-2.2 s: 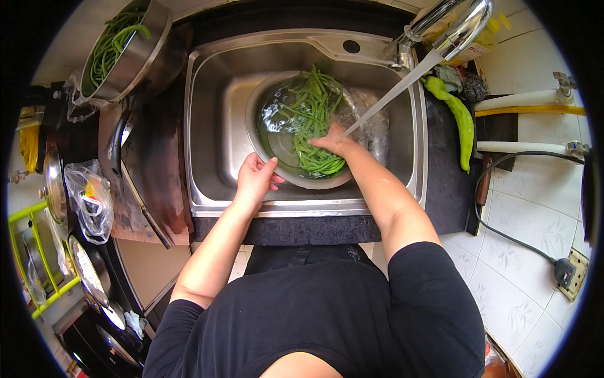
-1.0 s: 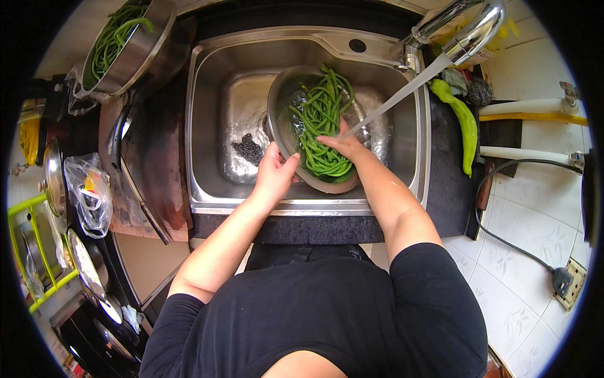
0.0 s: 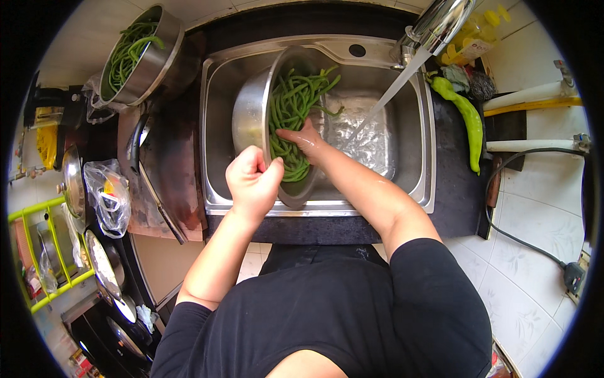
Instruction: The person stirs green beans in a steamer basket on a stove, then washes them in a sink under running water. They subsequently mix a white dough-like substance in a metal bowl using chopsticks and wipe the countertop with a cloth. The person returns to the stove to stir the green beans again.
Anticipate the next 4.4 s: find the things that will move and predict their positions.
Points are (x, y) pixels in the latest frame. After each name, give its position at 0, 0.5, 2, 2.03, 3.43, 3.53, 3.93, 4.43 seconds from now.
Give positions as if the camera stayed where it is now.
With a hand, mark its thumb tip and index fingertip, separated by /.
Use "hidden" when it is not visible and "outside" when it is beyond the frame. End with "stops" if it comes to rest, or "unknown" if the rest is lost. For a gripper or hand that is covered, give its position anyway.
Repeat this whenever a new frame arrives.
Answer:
steel washing basin: (278, 128) (257, 120) (318, 136) stops
bunch of green beans: (294, 113) (292, 96) (340, 131) (340, 131) (330, 137) (331, 136) (323, 134) (325, 130)
left hand: (278, 160)/(262, 175) (271, 180)/(255, 200) (285, 189)/(281, 187) (285, 188)/(281, 187) (285, 190)/(281, 192) stops
right hand: (278, 132)/(290, 115) (258, 127)/(264, 105) (336, 136)/(355, 114) (337, 134)/(354, 115) (345, 125)/(358, 122) (338, 123)/(357, 121) (331, 154)/(328, 126) (345, 122)/(345, 112)

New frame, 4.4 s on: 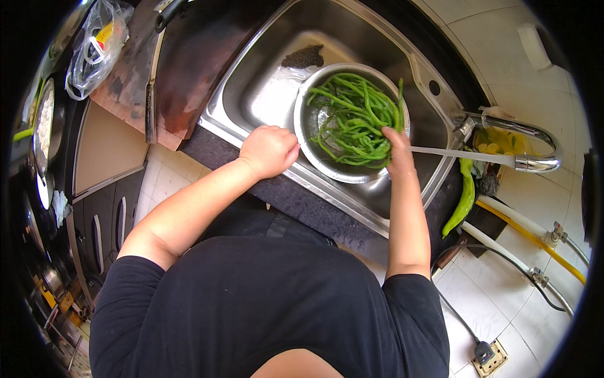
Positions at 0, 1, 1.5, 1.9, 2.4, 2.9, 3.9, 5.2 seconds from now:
bunch of green beans: (359, 121) (337, 119) (364, 122) (349, 117) (337, 120) (336, 118) (345, 114) (349, 119)
right hand: (383, 128)/(384, 119) (341, 128)/(357, 120) (389, 129)/(398, 114) (357, 128)/(367, 112) (342, 129)/(355, 116) (348, 110)/(372, 104) (323, 138)/(364, 114) (347, 126)/(374, 113)

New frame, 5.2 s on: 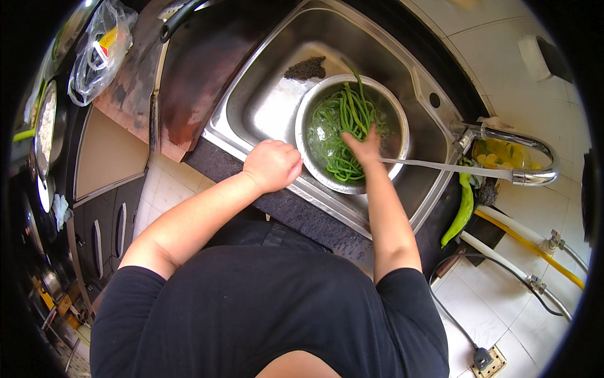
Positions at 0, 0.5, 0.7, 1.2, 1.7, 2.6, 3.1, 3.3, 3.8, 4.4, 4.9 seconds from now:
bunch of green beans: (350, 130) (350, 137) (346, 135) (345, 136) (352, 128) (447, 117) (400, 105) (382, 90) hidden outside outside
single green bean piece: hidden hidden hidden hidden hidden (341, 142) (341, 142) (341, 142) (341, 142) (341, 142) (311, 134)
left hand: (299, 163)/(292, 163) (299, 162)/(293, 160) (312, 143)/(314, 136) (348, 133)/(325, 121) (352, 112)/(356, 121) (451, 25)/(468, 56) (419, 74)/(439, 93) (385, 40)/(415, 65) unknown
right hand: (348, 138)/(375, 125) (370, 149)/(379, 138) (370, 140)/(384, 126) (364, 138)/(377, 133) (353, 136)/(362, 120) (391, 186)/(376, 177) (425, 160)/(379, 128) (439, 129)/(414, 104) unknown

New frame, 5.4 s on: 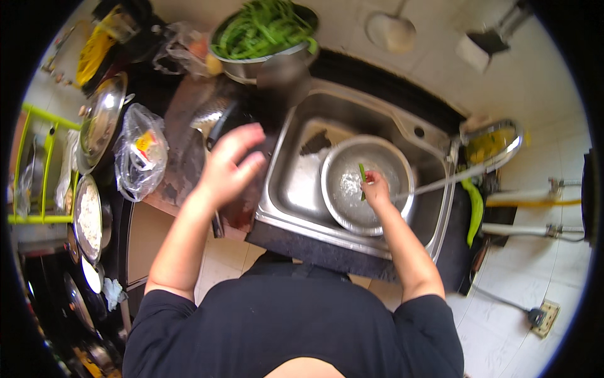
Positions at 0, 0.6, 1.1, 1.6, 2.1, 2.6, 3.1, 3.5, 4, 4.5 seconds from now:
steel washing basin: (367, 184) (367, 184) (367, 184) (367, 184) (365, 182) (355, 177) stops
left hand: (259, 159)/(260, 136) (220, 205)/(226, 189) (225, 195)/(233, 183) (264, 215)/(273, 205) (321, 223)/(322, 212) (323, 213)/(321, 202) (304, 227)/(304, 216) (290, 232)/(288, 219) (269, 261)/(265, 245) (207, 321)/(204, 314)
right hand: (361, 182)/(363, 176) (268, 9)/outside (247, 47)/(261, 16) (373, 176)/(377, 169) (391, 213)/(392, 222) (386, 199)/(386, 202) (441, 165)/(438, 163) (423, 175)/(425, 170) (358, 192)/(356, 175) (243, 225)/(230, 214)

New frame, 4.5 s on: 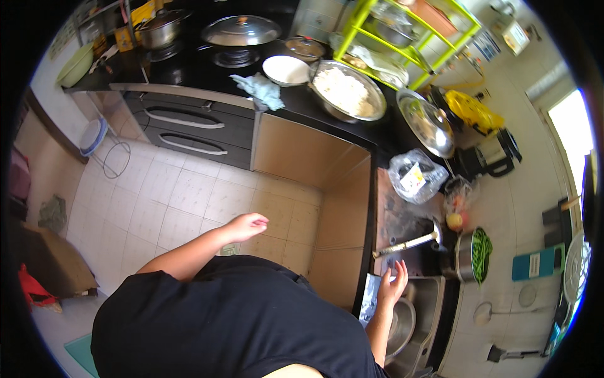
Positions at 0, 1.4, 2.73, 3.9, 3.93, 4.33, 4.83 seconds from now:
white bowl: (286, 70) (286, 69) (286, 110) (398, 222) (400, 224) (405, 218) (405, 218)
light blue cloth: (260, 90) (254, 88) (261, 121) (281, 134) (278, 133) (276, 102) (284, 94)
left hand: (264, 228)/(266, 222) (266, 104)/(257, 91) (257, 118)/(264, 118) (276, 124)/(282, 131) (273, 121)/(279, 128) (272, 92)/(275, 95) (277, 102)/(287, 92)
right hand: (388, 271)/(398, 263) (293, 89)/(288, 98) (275, 162)/(275, 159) (385, 242)/(379, 234) (386, 242)/(381, 234) (384, 222)/(375, 223) (336, 116)/(337, 113)

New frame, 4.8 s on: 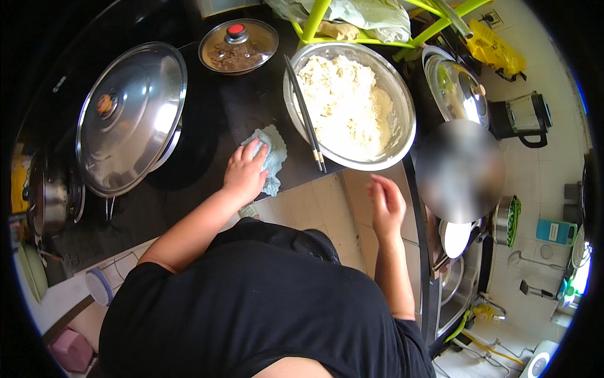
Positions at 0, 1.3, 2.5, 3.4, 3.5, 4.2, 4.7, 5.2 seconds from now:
pair of black chopsticks: (305, 113) (383, 77) (398, 102) (385, 54) (384, 63) (407, 119) (339, 46) (398, 100)
left hand: (264, 172)/(265, 147) (289, 148)/(287, 139) (286, 101)/(283, 108) (287, 104)/(280, 110) (284, 105)/(279, 110) (283, 102)/(280, 109) (285, 97)/(279, 104) (290, 104)/(285, 108)
right hand: (376, 187)/(375, 179) (383, 85)/(384, 76) (413, 74)/(412, 101) (398, 33)/(393, 52) (394, 43)/(388, 62) (396, 104)/(401, 127) (337, 25)/(341, 53) (398, 71)/(405, 94)

